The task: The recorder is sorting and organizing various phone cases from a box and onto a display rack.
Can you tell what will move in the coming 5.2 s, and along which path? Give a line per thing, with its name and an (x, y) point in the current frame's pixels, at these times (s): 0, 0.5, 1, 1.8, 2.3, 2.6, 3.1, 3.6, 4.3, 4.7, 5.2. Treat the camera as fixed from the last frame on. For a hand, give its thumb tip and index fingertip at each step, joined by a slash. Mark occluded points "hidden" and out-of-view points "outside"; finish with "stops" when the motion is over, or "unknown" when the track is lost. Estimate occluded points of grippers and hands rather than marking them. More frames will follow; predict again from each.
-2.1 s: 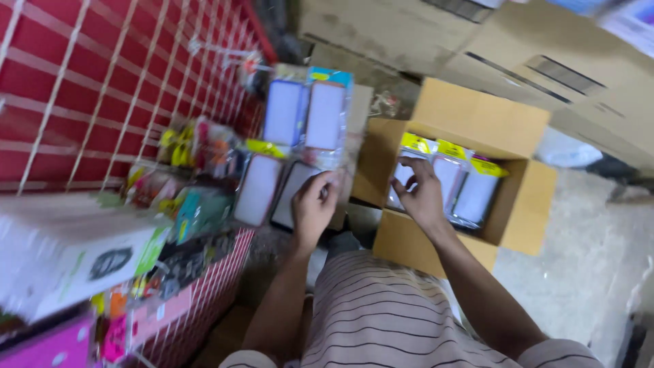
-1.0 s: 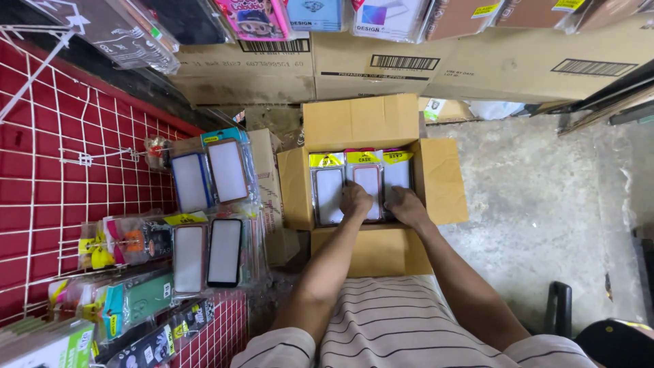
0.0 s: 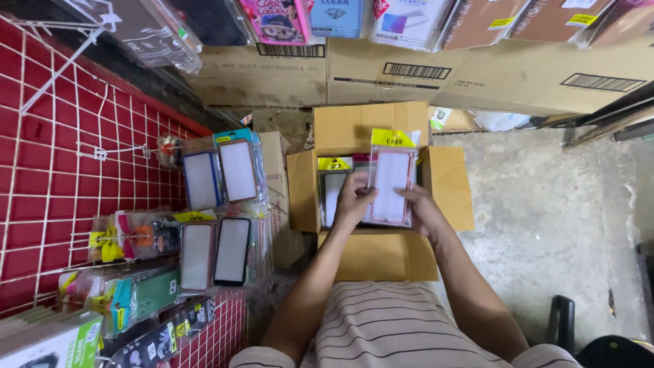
pink-edged phone case: (390, 187) (377, 159) (378, 151) (372, 156) (365, 170) (356, 181) (353, 188) (301, 205) (373, 161) (358, 163) (280, 201)
clear sleeve with yellow header: (391, 179) (380, 150) (385, 139) (380, 144) (375, 156) (377, 157) (378, 152) (395, 141) (380, 149) (363, 153) (283, 191)
left hand: (379, 193)/(368, 181) (367, 217)/(371, 209) (350, 202)/(349, 192) (345, 196)/(344, 191) (341, 205)/(339, 199) (331, 211)/(329, 206) (325, 213)/(324, 210) (271, 227)/(269, 214) (341, 188)/(328, 170) (328, 197)/(325, 190) (259, 240)/(260, 233)
right hand: (397, 190)/(389, 183) (389, 163)/(382, 156) (390, 157)/(381, 148) (381, 167)/(376, 155) (407, 152)/(394, 141) (421, 137)/(408, 127) (396, 149)/(380, 144) (408, 145)/(394, 132) (398, 159)/(385, 153) (381, 159)/(373, 163) (303, 172)/(302, 169)

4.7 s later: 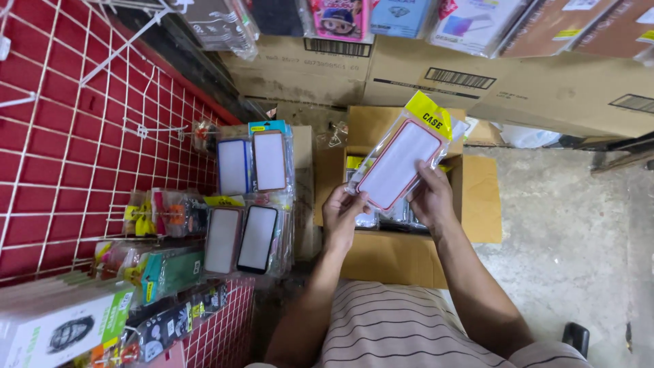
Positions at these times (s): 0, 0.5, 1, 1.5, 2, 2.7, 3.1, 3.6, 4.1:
pink-edged phone case: (399, 165) (316, 194) (250, 245) (243, 255) (233, 249) (232, 235) stops
clear sleeve with yellow header: (405, 155) (320, 184) (253, 238) (246, 247) (236, 241) (233, 230) stops
green-edged phone case: (429, 203) (429, 203) (429, 203) (429, 203) (429, 203) (429, 203) (442, 191) (432, 197) (428, 172)
clear sleeve with yellow header: (429, 199) (429, 199) (429, 199) (429, 199) (429, 199) (429, 199) (442, 187) (433, 192) (428, 172)
left hand: (364, 195)/(361, 188) (291, 229)/(292, 223) (234, 285)/(232, 282) (233, 291)/(232, 291) (237, 277)/(230, 276) (402, 183)/(397, 173) (427, 197)/(419, 184) (423, 201)/(417, 192) (415, 186)/(400, 160)
right hand: (424, 163)/(414, 167) (341, 167)/(340, 165) (257, 220)/(258, 210) (251, 228)/(250, 210) (265, 219)/(257, 203) (434, 190)/(444, 176) (439, 197)/(465, 178) (438, 204)/(452, 183) (435, 182)/(431, 173)

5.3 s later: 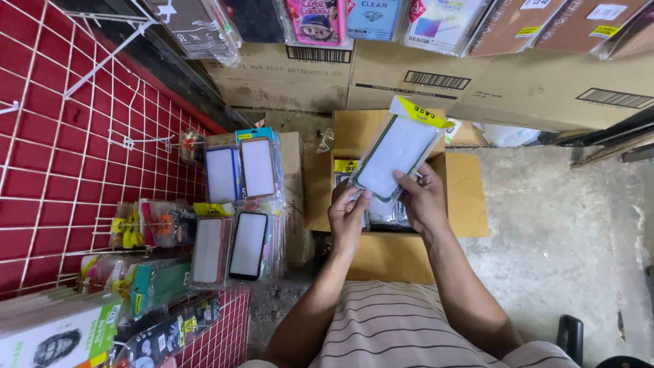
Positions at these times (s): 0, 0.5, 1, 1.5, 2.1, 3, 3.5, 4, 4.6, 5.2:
green-edged phone case: (395, 156) (387, 175) (376, 181) (358, 194) (328, 187) (378, 168) (346, 175) (274, 187) (230, 191) (224, 186)
clear sleeve with yellow header: (400, 149) (392, 167) (384, 168) (387, 160) (395, 154) (383, 162) (348, 171) (275, 183) (230, 188) (225, 183)
left hand: (367, 196)/(364, 189) (362, 206)/(357, 202) (344, 213)/(339, 207) (325, 215)/(327, 212) (292, 211)/(292, 200) (341, 194)/(335, 180) (315, 205)/(309, 194) (251, 224)/(245, 215) (215, 221)/(198, 217) (215, 217)/(203, 210)
right hand: (398, 172)/(397, 159) (426, 153)/(414, 149) (431, 140)/(419, 137) (420, 145)/(409, 142) (427, 149)/(409, 141) (413, 157)/(400, 152) (373, 158)/(374, 156) (290, 163)/(294, 166) (235, 166)/(242, 157) (233, 163)/(222, 137)

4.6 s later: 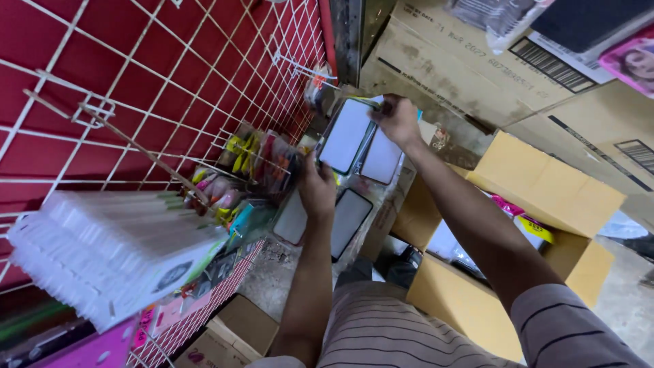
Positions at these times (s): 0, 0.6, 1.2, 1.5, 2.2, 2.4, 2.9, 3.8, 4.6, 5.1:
green-edged phone case: (344, 136) (349, 131) (352, 121) stops
clear sleeve with yellow header: (345, 133) (350, 128) (355, 117) stops
black-edged phone case: (529, 236) (529, 236) (529, 236) (529, 236) (511, 244) (507, 243) (522, 249) (606, 256) (576, 245) (562, 243)
clear sleeve with yellow header: (531, 232) (531, 232) (531, 232) (531, 232) (515, 241) (511, 240) (524, 249) (612, 253) (587, 241) (571, 238)
left hand: (325, 163)/(311, 149) (331, 161)/(322, 147) (450, 172)/(449, 151) (503, 217)/(505, 193) (484, 241)/(485, 218) (485, 244)/(483, 219) (508, 248)/(509, 239) (560, 280)/(574, 262) (541, 265)/(533, 257) (529, 264)/(521, 254)
right hand: (371, 116)/(382, 110) (384, 117)/(395, 84) (479, 194)/(502, 171) (530, 242)/(556, 231) (509, 254)/(549, 249) (504, 255)/(538, 249) (523, 260)/(513, 254) (592, 261)/(584, 249) (561, 255)/(561, 249) (555, 253)/(556, 245)

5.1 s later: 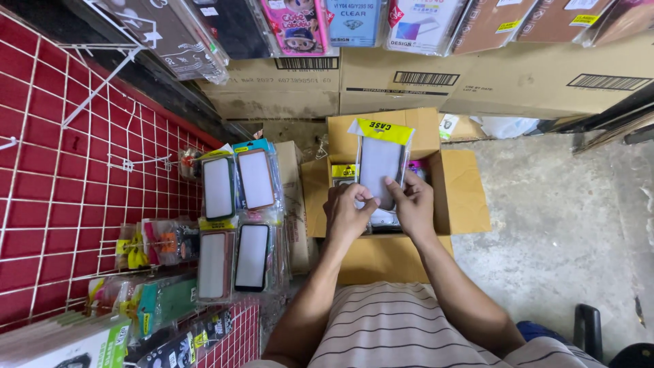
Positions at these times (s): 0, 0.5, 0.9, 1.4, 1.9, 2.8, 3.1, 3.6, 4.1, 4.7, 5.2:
black-edged phone case: (379, 172) (379, 171) (374, 171) (396, 148) (397, 152) (409, 176) (407, 178) (384, 190) (315, 201) (381, 171) (361, 172)
clear sleeve with yellow header: (380, 165) (380, 164) (375, 165) (397, 147) (402, 145) (413, 173) (421, 167) (404, 172) (416, 158) (386, 168) (366, 168)
left hand: (378, 200)/(367, 198) (375, 195)/(365, 193) (373, 196)/(364, 196) (376, 213)/(373, 202) (368, 186)/(366, 181) (370, 207)/(367, 200) (367, 208)/(364, 204) (352, 212)/(350, 209) (284, 223)/(283, 214) (352, 193)/(344, 178) (335, 206)/(331, 195)
right hand: (386, 181)/(385, 175) (385, 181)/(383, 176) (382, 180)/(380, 174) (406, 157)/(400, 154) (405, 165)/(397, 158) (458, 148)/(456, 150) (464, 143)/(460, 139) (426, 153)/(412, 154) (438, 145)/(427, 144) (424, 152)/(401, 150) (397, 145)/(379, 148)

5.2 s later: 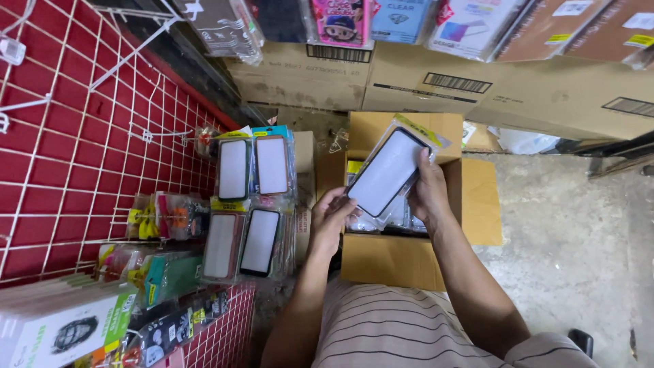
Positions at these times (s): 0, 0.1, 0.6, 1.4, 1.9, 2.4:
black-edged phone case: (387, 172) (371, 174) (287, 186) (264, 176) (259, 171) (259, 171)
clear sleeve with yellow header: (392, 169) (376, 171) (290, 182) (265, 172) (261, 166) (261, 166)
left hand: (353, 203)/(350, 191) (343, 206)/(340, 195) (284, 222)/(279, 215) (267, 205)/(255, 198) (253, 198)/(235, 186) (254, 192)/(239, 178)
right hand: (425, 150)/(406, 150) (408, 147)/(397, 146) (305, 150)/(308, 158) (284, 149)/(290, 147) (293, 156)/(299, 130) (302, 167)/(301, 142)

